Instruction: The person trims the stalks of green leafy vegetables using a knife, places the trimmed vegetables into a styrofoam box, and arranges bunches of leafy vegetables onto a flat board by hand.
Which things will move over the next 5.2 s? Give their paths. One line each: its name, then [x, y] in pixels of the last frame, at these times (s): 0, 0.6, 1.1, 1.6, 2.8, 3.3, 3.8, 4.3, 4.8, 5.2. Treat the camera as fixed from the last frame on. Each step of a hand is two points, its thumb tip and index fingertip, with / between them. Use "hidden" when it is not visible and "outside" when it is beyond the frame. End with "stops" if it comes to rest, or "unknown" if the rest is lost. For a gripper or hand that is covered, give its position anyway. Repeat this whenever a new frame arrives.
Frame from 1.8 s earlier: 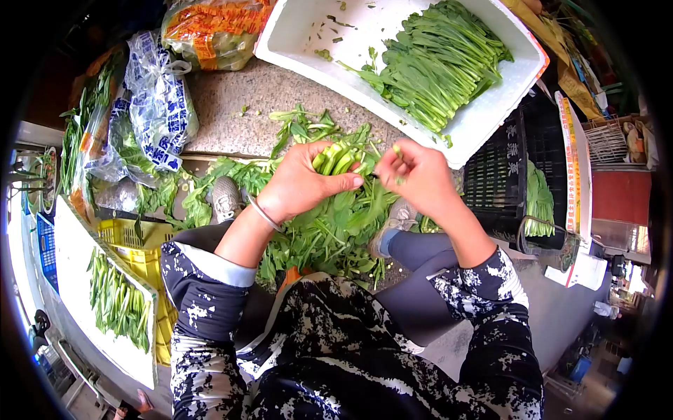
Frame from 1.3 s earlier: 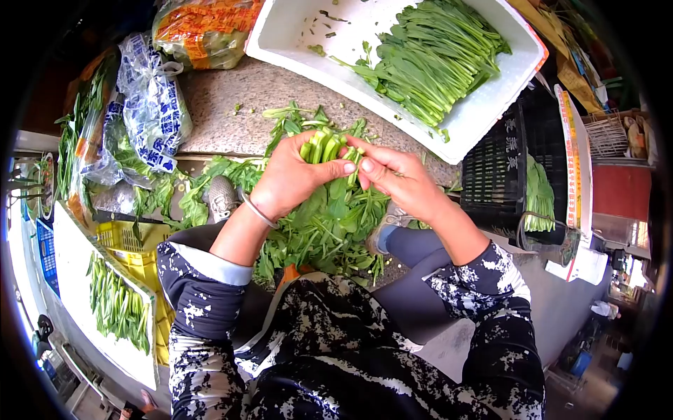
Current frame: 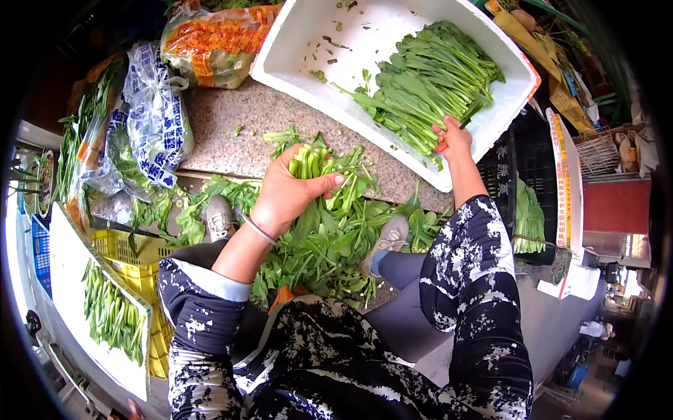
small knife with orange handle: [464, 124] [404, 189] [366, 189] [368, 190] hidden [406, 183] [386, 174] [364, 155] hidden hidden
bunch of leafy green stalks: [316, 181] [339, 203] [328, 197] [327, 205] [339, 212] [337, 224] [327, 225] [175, 187] [59, 326] [70, 317]
left hand: [340, 178]/[330, 163] [358, 210]/[353, 190] [350, 192]/[340, 170] [351, 201]/[345, 178] [354, 221]/[350, 196] [357, 224]/[355, 196] [350, 234]/[335, 181] [186, 205]/[174, 181] [79, 274]/[71, 268] [102, 271]/[80, 261]
right hand: [442, 116]/[443, 115] [371, 194]/[368, 178] [369, 199]/[372, 158] [372, 201]/[371, 169] [385, 195]/[373, 181] [369, 192]/[373, 172] [348, 201]/[358, 174] [326, 163]/[331, 139] [331, 174]/[333, 162] [324, 177]/[328, 165]

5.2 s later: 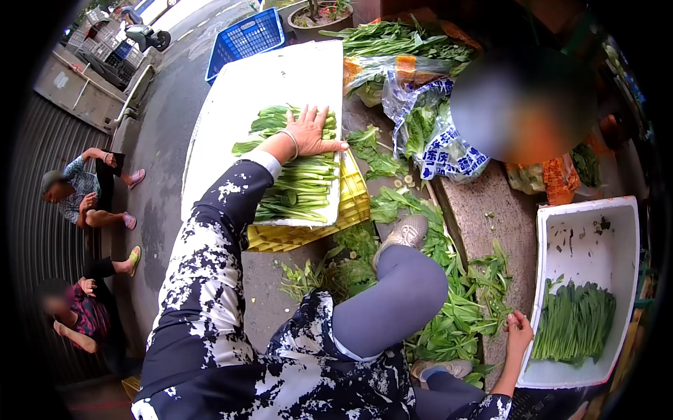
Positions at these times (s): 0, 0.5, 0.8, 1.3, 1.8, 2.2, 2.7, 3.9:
small bunch of leafy green stalks: hidden hidden hidden hidden hidden [561, 332] [556, 332] [536, 337]
left hand: [345, 148]/[323, 105] [336, 112]/[329, 89] [502, 271]/[522, 250] [486, 347]/[501, 338] [480, 342]/[494, 331] [481, 342]/[495, 331] [479, 342]/[493, 330] [530, 344]/[539, 330]
right hand: [510, 315]/[515, 311] [558, 357]/[557, 353] [549, 355]/[552, 355] [542, 350]/[552, 352] [544, 348]/[553, 349] [555, 341]/[559, 342] [558, 341]/[554, 342] [542, 353]/[550, 332]

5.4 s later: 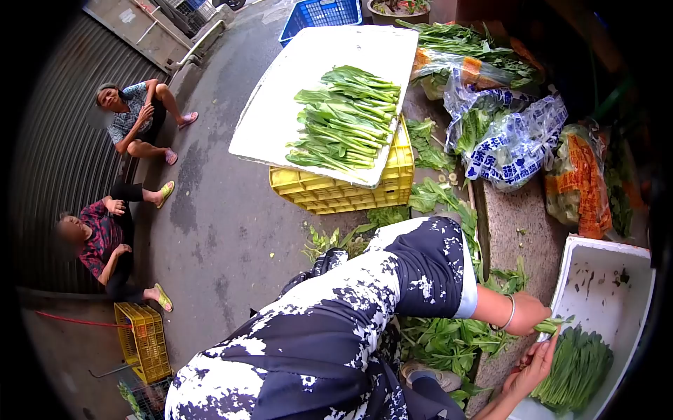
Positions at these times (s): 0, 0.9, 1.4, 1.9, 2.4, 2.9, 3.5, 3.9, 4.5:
small knife with orange handle: hidden hidden hidden hidden hidden [547, 416] [526, 396] [538, 392] hidden
small bunch of leafy green stalks: [515, 331] [423, 125] [398, 121] [507, 205] [507, 205] hidden hidden hidden hidden
thick bunch of leafy green stalks: hidden hidden hidden hidden hidden [562, 382] [518, 366] [512, 366] [515, 373]
left hand: [527, 336]/[535, 321] [481, 166]/[482, 140] [407, 114]/[412, 85] [510, 347]/[526, 337] [506, 356]/[520, 350] [508, 356]/[522, 350] [525, 374]/[523, 371] [533, 370]/[526, 376] [534, 370]/[525, 376]
right hand: [547, 342]/[557, 329] [560, 375]/[568, 366] [551, 408]/[550, 406] [530, 388]/[534, 390] [538, 389]/[537, 392] [553, 402]/[551, 401] [520, 380]/[523, 380] [535, 385]/[530, 379] [529, 384]/[531, 370]

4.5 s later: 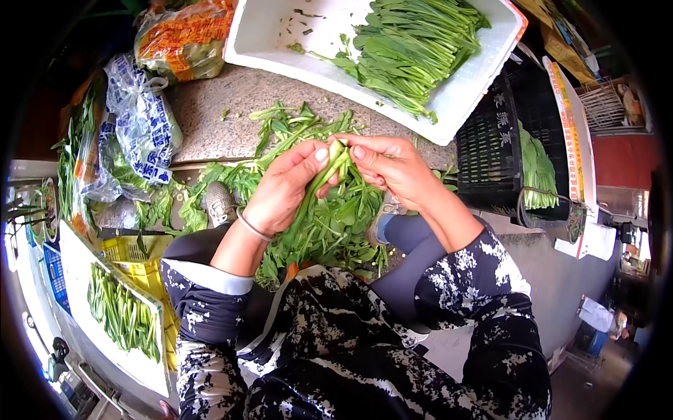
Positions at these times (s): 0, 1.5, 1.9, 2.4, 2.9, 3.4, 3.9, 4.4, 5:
small knife with orange handle: hidden [374, 152] [366, 167] [413, 88] [416, 104] [438, 89] [370, 126] [350, 113] hidden
thick bunch of leafy green stalks: [319, 184] [299, 161] [305, 161] [304, 157] [309, 156] [297, 152] [299, 163] [299, 144] [301, 144]
left hand: [323, 147]/[338, 156] [325, 144]/[322, 155] [327, 146]/[328, 150] [325, 143]/[323, 150] [331, 145]/[326, 148] [317, 140]/[311, 140] [323, 157]/[328, 142] [317, 137]/[309, 120] [320, 136]/[306, 121]
right hand: [353, 149]/[336, 139] [345, 128]/[340, 139] [334, 135]/[317, 131] [397, 91]/[412, 79] [406, 109]/[413, 103] [416, 87]/[417, 92] [349, 142]/[356, 148] [352, 120]/[339, 95] [359, 113]/[352, 85]

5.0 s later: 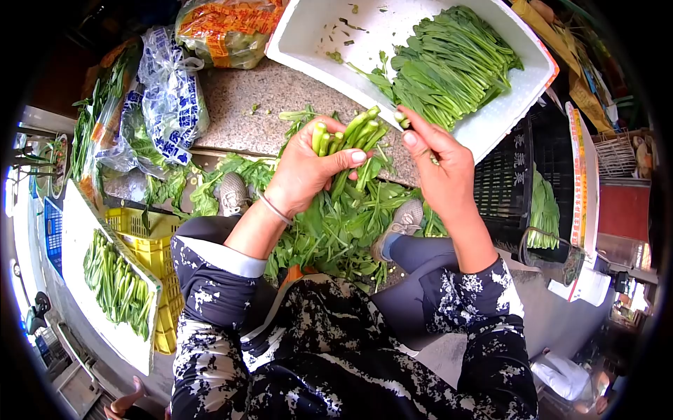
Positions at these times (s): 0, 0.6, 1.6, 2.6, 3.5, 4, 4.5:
thick bunch of leafy green stalks: [343, 157] [341, 152] [340, 163] [349, 187] [336, 159] [328, 151] [329, 154]
left hand: [363, 153]/[351, 137] [357, 151]/[347, 136] [365, 158]/[350, 143] [369, 198]/[363, 159] [348, 164]/[343, 150] [349, 159]/[337, 130] [348, 159]/[340, 141]
right hand: [403, 139]/[400, 112] [385, 142]/[387, 112] [379, 148]/[375, 119] [361, 173]/[359, 162] [430, 131]/[445, 127] [426, 130]/[443, 123] [433, 116]/[443, 119]

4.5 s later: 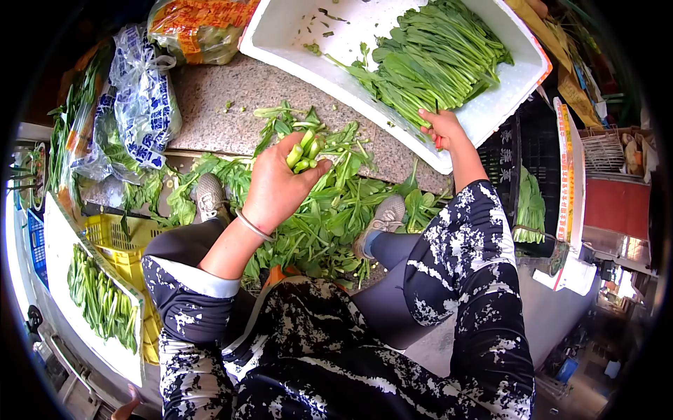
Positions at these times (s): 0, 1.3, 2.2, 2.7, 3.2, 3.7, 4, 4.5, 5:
small knife with orange handle: hidden hidden hidden [382, 172] [374, 161] hidden hidden hidden [383, 155]
thick bunch of leafy green stalks: [304, 160] [344, 182] [324, 173] [318, 191] [307, 159] [309, 156] [316, 163] [319, 160] [322, 219]
left hand: [324, 165]/[316, 145] [358, 191]/[353, 165] [335, 182]/[315, 161] [342, 207]/[320, 177] [326, 173]/[305, 156] [320, 167]/[298, 154] [333, 175]/[311, 161] [316, 169]/[306, 152] [352, 199]/[357, 172]
right hand: [417, 111]/[427, 114] [374, 163]/[378, 146] [375, 182]/[366, 139] [376, 185]/[365, 134] [373, 172]/[365, 133] [359, 165]/[353, 130] [378, 145]/[368, 121] [365, 156]/[355, 137] [344, 166]/[350, 146]

